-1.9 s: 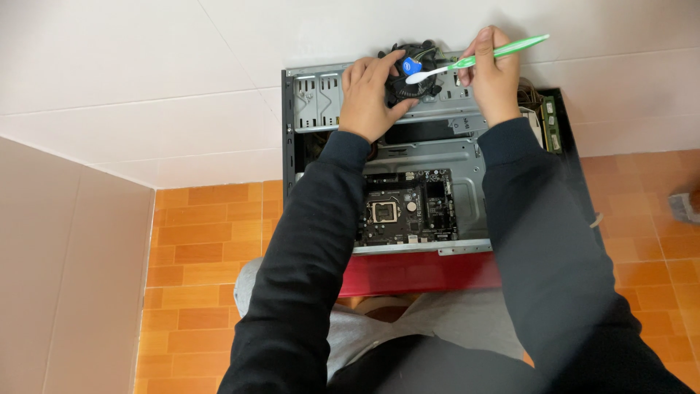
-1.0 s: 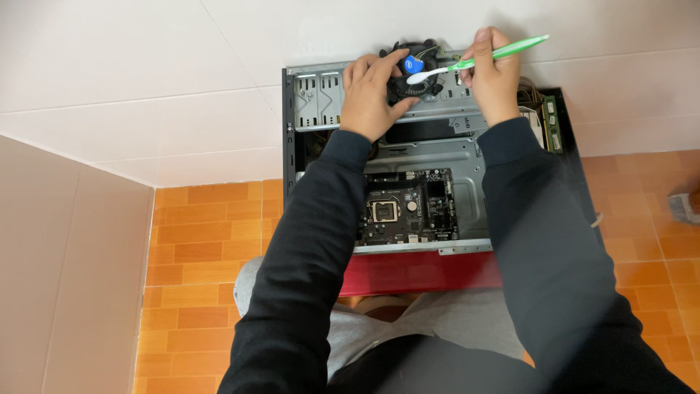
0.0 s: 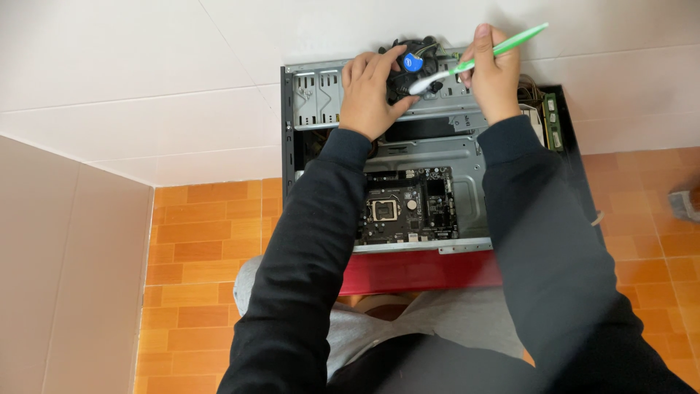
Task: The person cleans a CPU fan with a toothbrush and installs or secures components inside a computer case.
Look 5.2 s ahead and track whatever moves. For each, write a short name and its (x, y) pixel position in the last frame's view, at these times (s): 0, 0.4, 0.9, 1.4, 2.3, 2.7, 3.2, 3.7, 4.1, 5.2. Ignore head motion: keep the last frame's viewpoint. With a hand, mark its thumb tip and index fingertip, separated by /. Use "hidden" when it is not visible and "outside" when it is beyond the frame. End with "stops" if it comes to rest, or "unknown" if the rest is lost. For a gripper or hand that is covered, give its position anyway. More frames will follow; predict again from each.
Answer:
green and white toothbrush: (478, 60) (477, 60) (482, 57) (479, 60) (479, 56) (467, 51) (477, 44) (451, 62) (434, 62) (472, 41)
left hand: (413, 102)/(403, 48) (413, 102)/(404, 49) (413, 102)/(404, 49) (412, 103)/(403, 49) (413, 101)/(403, 50) (415, 101)/(405, 48) (415, 81)/(404, 53) (401, 68)/(393, 74) (400, 68)/(397, 69) (395, 70)/(397, 66)
right hand: (482, 27)/(468, 57) (483, 27)/(470, 56) (494, 24)/(477, 55) (487, 28)/(471, 59) (475, 28)/(476, 43) (458, 39)/(466, 45) (482, 27)/(476, 31) (434, 57)/(438, 44) (420, 63)/(422, 52) (477, 25)/(466, 37)

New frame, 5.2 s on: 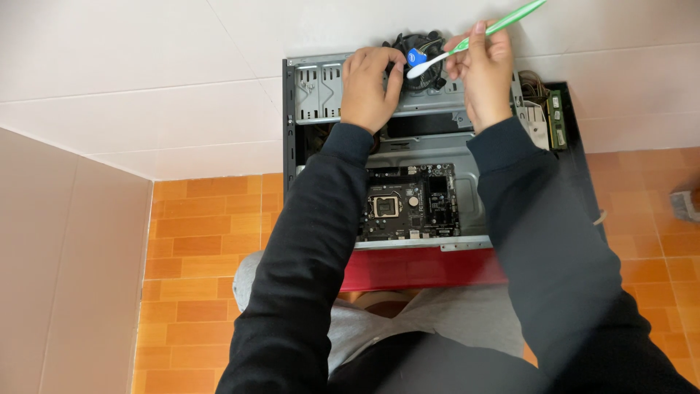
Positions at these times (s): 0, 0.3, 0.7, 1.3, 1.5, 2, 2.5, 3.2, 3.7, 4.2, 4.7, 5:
green and white toothbrush: (477, 37) (477, 38) (476, 37) (471, 43) (475, 40) (486, 32) (501, 29) (492, 26) (496, 23) (488, 24) (485, 29) (487, 32)
left hand: (399, 66)/(400, 62) (395, 65)/(400, 62) (399, 62)/(400, 56) (390, 59)/(397, 49) (386, 60)/(395, 45) (392, 63)/(397, 48) (414, 84)/(399, 51) (409, 86)/(397, 50) (410, 85)/(399, 49) (407, 83)/(399, 43) (400, 80)/(391, 39) (398, 81)/(391, 40)
right hand: (482, 21)/(470, 33) (486, 20)/(473, 31) (485, 20)/(472, 32) (478, 21)/(466, 33) (482, 21)/(470, 33) (517, 12)/(488, 21) (521, 15)/(496, 25) (506, 9)/(483, 24) (508, 8)/(494, 20) (504, 8)/(488, 20) (498, 11)/(483, 25) (501, 15)/(483, 31)

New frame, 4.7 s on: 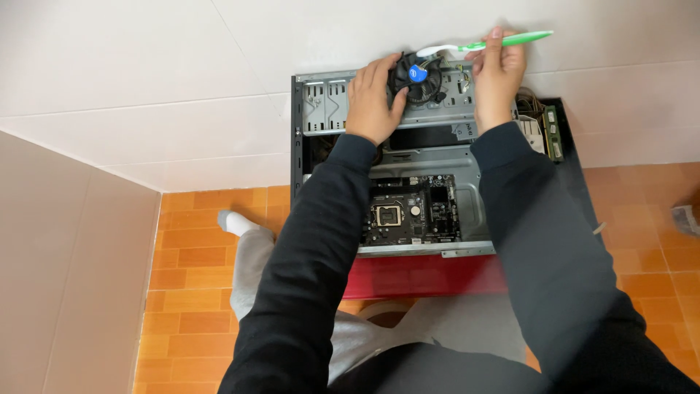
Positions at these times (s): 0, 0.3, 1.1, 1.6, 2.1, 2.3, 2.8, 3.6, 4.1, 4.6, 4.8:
right hand: (496, 29)/(483, 41) (499, 32)/(483, 47) (484, 38)/(472, 50) (489, 29)/(473, 39) (504, 24)/(492, 34) (497, 26)/(482, 38) (489, 28)/(478, 38) (495, 25)/(482, 39) (503, 24)/(489, 39) (493, 26)/(480, 42) (501, 26)/(491, 37)

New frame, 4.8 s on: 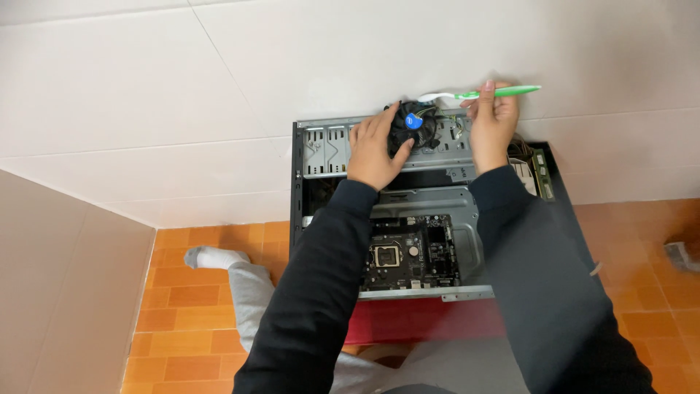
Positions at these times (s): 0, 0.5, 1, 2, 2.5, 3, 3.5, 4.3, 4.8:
right hand: (490, 82)/(481, 91) (488, 83)/(478, 94) (486, 84)/(477, 95) (477, 89)/(472, 97) (483, 86)/(473, 98) (474, 89)/(468, 99) (484, 87)/(475, 99) (481, 89)/(474, 99) (474, 87)/(468, 96)

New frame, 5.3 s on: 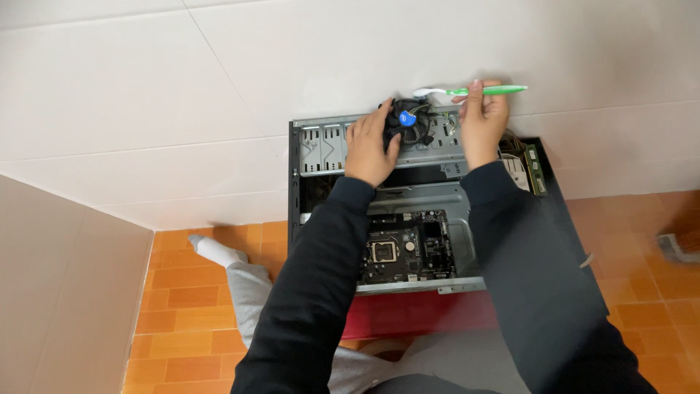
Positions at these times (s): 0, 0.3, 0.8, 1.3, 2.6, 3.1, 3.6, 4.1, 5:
green and white toothbrush: (470, 91) (470, 91) (482, 96) (475, 98) (472, 106) (478, 100) (475, 93) stops
right hand: (476, 81)/(469, 91) (475, 81)/(469, 91) (506, 80)/(488, 91) (492, 80)/(479, 94) (484, 80)/(471, 98) (500, 76)/(482, 91) (499, 76)/(481, 86) stops

